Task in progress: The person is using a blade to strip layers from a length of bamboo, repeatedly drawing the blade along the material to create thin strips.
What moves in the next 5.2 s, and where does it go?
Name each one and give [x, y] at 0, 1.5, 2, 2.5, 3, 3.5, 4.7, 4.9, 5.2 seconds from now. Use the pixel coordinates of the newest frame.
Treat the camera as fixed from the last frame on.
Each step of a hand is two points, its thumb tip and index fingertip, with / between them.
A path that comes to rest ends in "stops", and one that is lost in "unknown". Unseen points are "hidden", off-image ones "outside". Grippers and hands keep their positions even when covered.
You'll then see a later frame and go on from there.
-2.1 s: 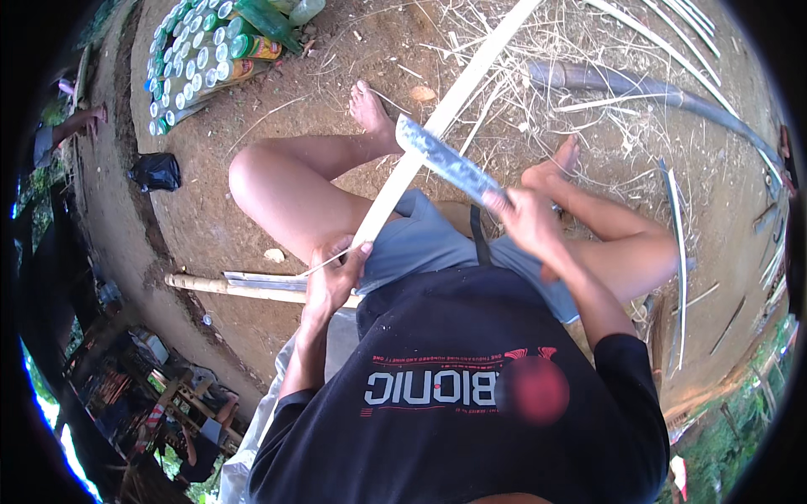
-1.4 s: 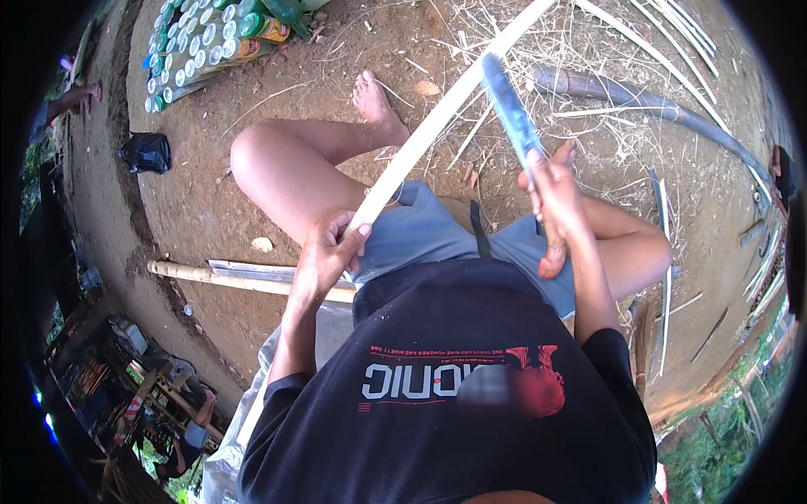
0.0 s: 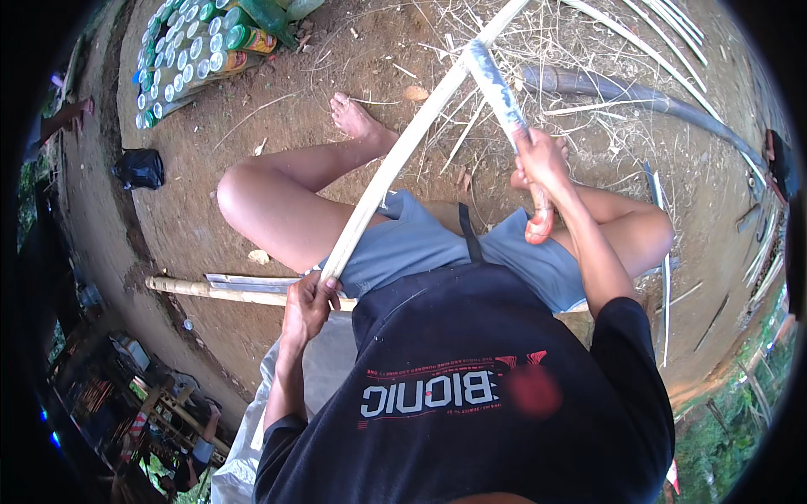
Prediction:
machete with wooden handle: [513, 123] [452, 186] [446, 199] [466, 169] [470, 162] [443, 225] [569, 111] [567, 107] [555, 113]
long pale bamboo strip: [397, 157] [387, 183] [382, 195] [380, 189] [381, 198] [385, 205] [442, 84] [486, 54] [431, 106]
left hand: [333, 277]/[338, 292] [336, 278]/[338, 292] [337, 277]/[339, 292] [337, 278]/[339, 293] [341, 284]/[344, 298] [344, 287]/[347, 298] [321, 305]/[318, 316] [379, 237]/[380, 246] [379, 203]/[384, 195]
right hand: [508, 139]/[510, 156] [467, 189]/[478, 205] [467, 198]/[480, 210] [477, 192]/[492, 208] [465, 198]/[485, 212] [465, 232]/[490, 239] [566, 123]/[554, 144] [567, 116]/[553, 141] [557, 115]/[549, 143]

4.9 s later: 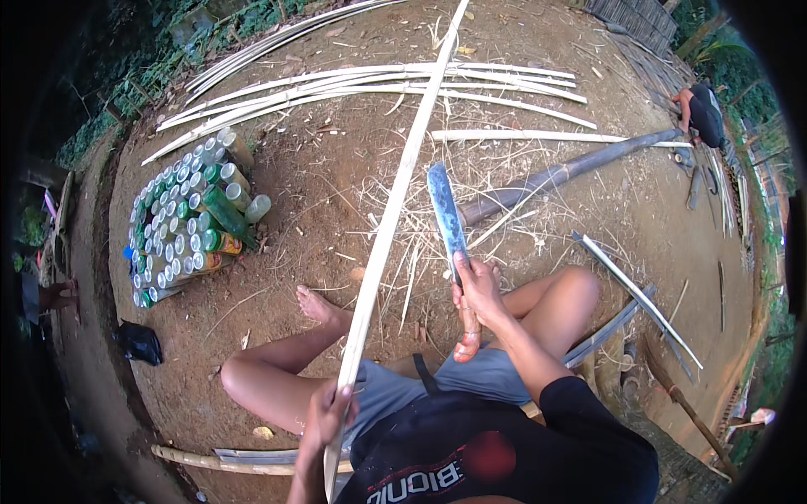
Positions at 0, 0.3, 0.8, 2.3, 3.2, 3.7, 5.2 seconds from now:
machete with wooden handle: [455, 246] [451, 254] [420, 240] [391, 318] [387, 322] [383, 368] [397, 278]
long pale bamboo strip: [385, 233] [361, 286] [347, 376] [343, 327] [342, 335] [340, 344] [346, 304]
left hand: [347, 391]/[351, 399] [342, 367]/[346, 361] [335, 478]/[335, 460] [331, 386]/[332, 399] [332, 383]/[335, 393] [335, 386]/[335, 392] [322, 381]/[329, 401]
right hand: [456, 253]/[456, 276] [452, 255]/[457, 278] [417, 241]/[428, 253] [402, 312]/[421, 317] [400, 337]/[419, 341] [393, 369]/[414, 366] [407, 268]/[422, 281]

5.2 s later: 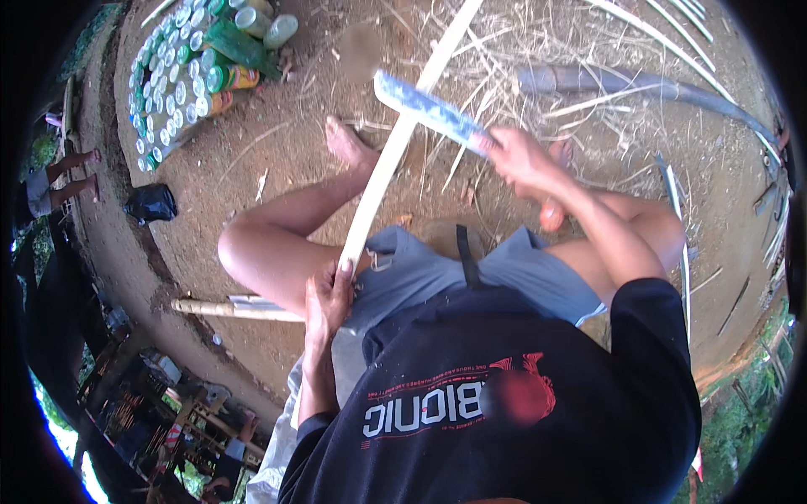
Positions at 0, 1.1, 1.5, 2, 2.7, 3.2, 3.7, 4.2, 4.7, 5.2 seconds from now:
machete with wooden handle: [464, 134] [439, 219] [512, 150] [543, 139] [533, 138] [536, 135] [577, 125] [574, 139] [524, 165] [555, 125]
long pale bamboo strip: [390, 157] [370, 210] [400, 146] [420, 106] [355, 230] [421, 163] [396, 107] [402, 151] [420, 142] [427, 130]
left hand: [345, 258]/[351, 282] [347, 262]/[358, 270] [339, 354]/[336, 361] [409, 144]/[393, 145] [313, 272]/[309, 278] [400, 202]/[404, 209] [321, 242]/[317, 240] [316, 237]/[308, 248] [366, 194]/[354, 195] [355, 194]/[344, 215]
right hand: [481, 126]/[495, 146] [457, 229]/[478, 239] [516, 155]/[515, 180] [542, 140]/[533, 161] [529, 135]/[526, 158] [534, 136]/[527, 153] [579, 124]/[563, 140] [574, 138]/[559, 154] [532, 183]/[540, 200] [559, 132]/[554, 149]

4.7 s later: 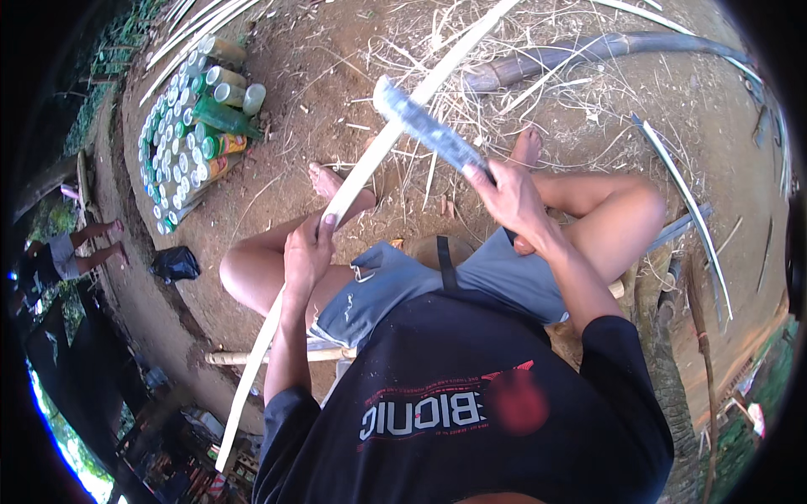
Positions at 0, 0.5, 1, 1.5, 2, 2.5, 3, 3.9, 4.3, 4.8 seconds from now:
machete with wooden handle: [462, 156] [497, 113] [450, 159] [444, 161] [442, 158] [435, 169] [410, 205] [501, 87] [518, 69] [492, 64]
long pale bamboo strip: [368, 164] [375, 152] [368, 163] [364, 167] [344, 182] [344, 187] [339, 189] [359, 157] [356, 150] [358, 150]
left hand: [328, 216]/[324, 221] [321, 218]/[320, 240] [326, 211]/[321, 234] [328, 208]/[324, 226] [314, 211]/[313, 210] [306, 230]/[304, 238] [307, 223]/[307, 234] [312, 238]/[310, 240] [305, 244]/[300, 243] [305, 241]/[299, 241]
right hand: [470, 170]/[491, 186] [501, 118]/[505, 137] [456, 168]/[477, 175] [455, 174]/[474, 183] [444, 174]/[464, 193] [437, 180]/[454, 200] [422, 221]/[442, 224] [504, 94]/[511, 112] [520, 74]/[526, 94] [498, 66]/[506, 82]

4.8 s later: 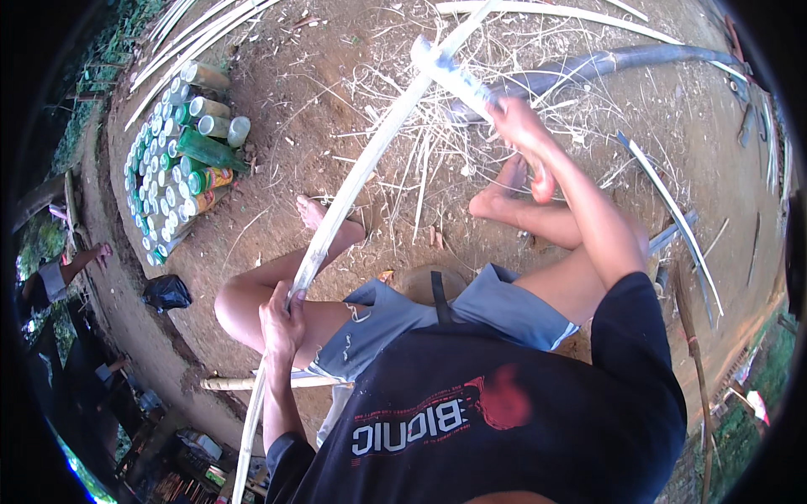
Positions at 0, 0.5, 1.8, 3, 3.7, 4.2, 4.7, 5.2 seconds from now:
machete with wooden handle: [479, 100] [477, 113] [442, 167] [414, 199] [388, 257] [458, 127] [437, 168] [414, 221]
long pale bamboo strip: [347, 195] [347, 203] [337, 223] [328, 246] [340, 220] [351, 202] [348, 209] [336, 233]
left hand: [300, 289]/[293, 289] [298, 293]/[293, 291] [300, 299]/[295, 297] [308, 293]/[304, 292] [308, 291]/[307, 291] [306, 290]/[302, 301] stops
right hand: [486, 102]/[494, 117] [481, 117]/[490, 134] [447, 178]/[465, 192] [414, 211]/[425, 233] [399, 259]/[427, 259] [465, 130]/[474, 149] [444, 174]/[461, 193] [423, 224]/[447, 237]

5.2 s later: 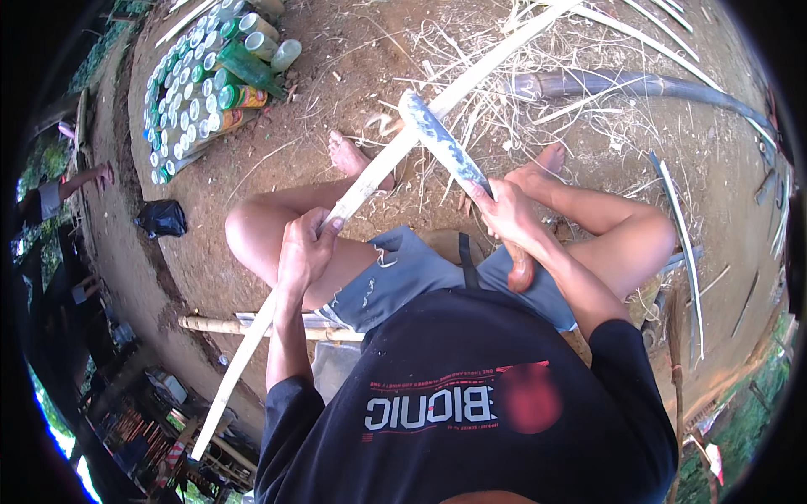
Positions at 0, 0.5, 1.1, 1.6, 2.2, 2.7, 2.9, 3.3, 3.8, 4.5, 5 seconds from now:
machete with wooden handle: [464, 171] [450, 182] [435, 199] [425, 214] [554, 72] [508, 108] [528, 95] [444, 171] [461, 156] [531, 114] [513, 118]
long pale bamboo strip: [385, 163] [377, 172] [371, 176] [368, 180] [383, 146] [381, 145] [381, 145] [364, 163] [354, 175] [370, 153] [371, 151]
left hand: [337, 219]/[331, 228] [340, 211]/[335, 222] [342, 213]/[338, 225] [344, 214]/[337, 225] [316, 232]/[317, 217] [308, 235]/[309, 214] [310, 234]/[311, 213] [313, 231]/[315, 209] [320, 231]/[320, 214] [304, 216]/[301, 240] [305, 219]/[304, 242]
right hand: [474, 175]/[492, 195] [458, 197]/[474, 213] [444, 213]/[468, 232] [432, 232]/[456, 250] [553, 75]/[554, 91] [517, 124]/[520, 143] [524, 112]/[529, 134] [455, 191]/[476, 207] [458, 182]/[474, 203] [536, 125]/[540, 142] [503, 132]/[512, 160]

